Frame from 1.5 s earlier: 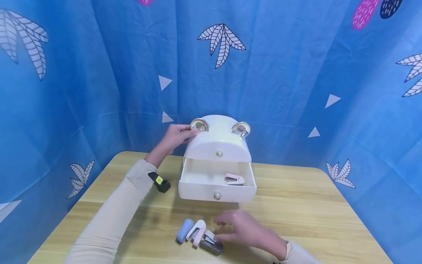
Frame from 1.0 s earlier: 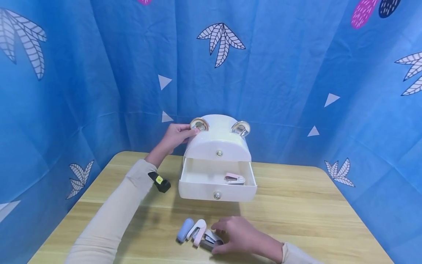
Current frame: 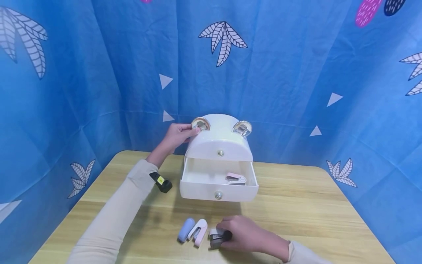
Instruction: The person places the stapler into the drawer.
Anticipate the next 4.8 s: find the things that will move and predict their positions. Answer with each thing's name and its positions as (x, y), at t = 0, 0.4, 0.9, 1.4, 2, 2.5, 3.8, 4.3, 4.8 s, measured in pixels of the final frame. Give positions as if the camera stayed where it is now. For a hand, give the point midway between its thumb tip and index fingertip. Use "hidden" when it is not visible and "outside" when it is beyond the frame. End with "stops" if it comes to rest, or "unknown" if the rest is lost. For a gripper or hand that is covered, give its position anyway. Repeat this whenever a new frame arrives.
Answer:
gray and white stapler: (219, 238) (226, 220) (238, 179) (234, 173) (225, 175) (219, 177) (216, 176) stops
right hand: (218, 241) (225, 224) (236, 182) (233, 176) (227, 176) (220, 177) (219, 209) (218, 210) (214, 204)

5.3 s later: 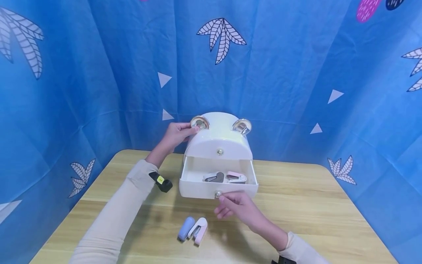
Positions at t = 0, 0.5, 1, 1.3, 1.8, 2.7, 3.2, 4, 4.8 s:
white rectangular drawer with pearl knob: (218, 182) (219, 181) (218, 178) (219, 175) (218, 170) (217, 167) stops
right hand: (213, 202) (212, 199) (213, 193) (214, 189) (213, 176) (212, 172) (217, 179) (212, 182) (211, 181)

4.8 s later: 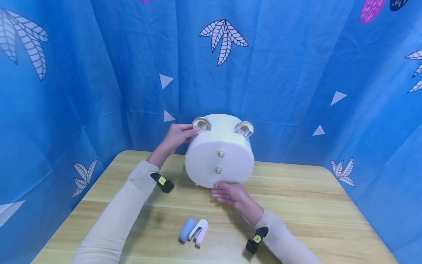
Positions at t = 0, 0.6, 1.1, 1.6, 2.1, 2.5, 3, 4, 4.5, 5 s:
white curved drawer with pearl knob: (217, 183) (218, 183) (219, 183) (219, 183) (218, 187) (219, 195) (219, 202) stops
right hand: (213, 185) (213, 185) (214, 186) (213, 185) (213, 193) (213, 207) (213, 220) (192, 238) stops

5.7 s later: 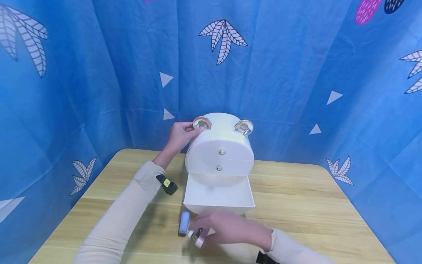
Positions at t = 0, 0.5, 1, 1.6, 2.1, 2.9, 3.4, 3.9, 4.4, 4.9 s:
pink and white stapler: (199, 235) (223, 190) (236, 185) (235, 190) (217, 195) stops
blue stapler: (184, 224) (184, 224) (184, 224) (184, 224) (184, 224) (184, 224) (184, 224) (183, 233) (182, 242) (190, 224)
right hand: (194, 237) (217, 193) (230, 189) (233, 195) (231, 192) (211, 197) (178, 224) (178, 227) (179, 242) (185, 227)

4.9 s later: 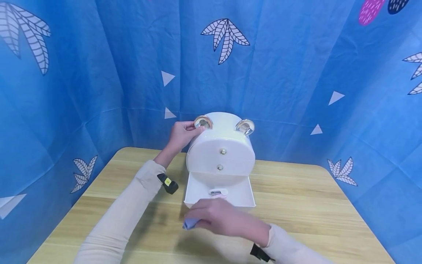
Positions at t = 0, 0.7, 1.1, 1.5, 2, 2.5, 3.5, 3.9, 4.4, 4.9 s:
blue stapler: (191, 223) (235, 186) (238, 192) (234, 196) (232, 196) (226, 196) stops
right hand: (186, 226) (229, 189) (235, 196) (231, 200) (231, 201) (223, 197) (216, 196) (211, 224) (215, 234) (215, 223)

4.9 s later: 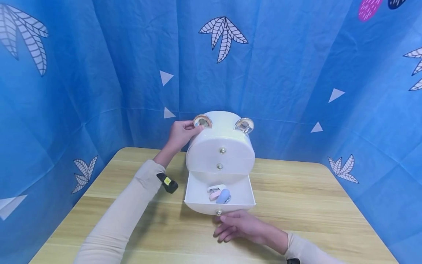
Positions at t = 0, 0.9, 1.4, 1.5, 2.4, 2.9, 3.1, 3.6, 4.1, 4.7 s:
white curved drawer with pearl knob: (220, 198) (219, 196) (219, 192) (218, 191) (217, 185) (218, 181) stops
right hand: (215, 222) (213, 216) (212, 210) (211, 209) (211, 196) (212, 187) (212, 187) (212, 184) stops

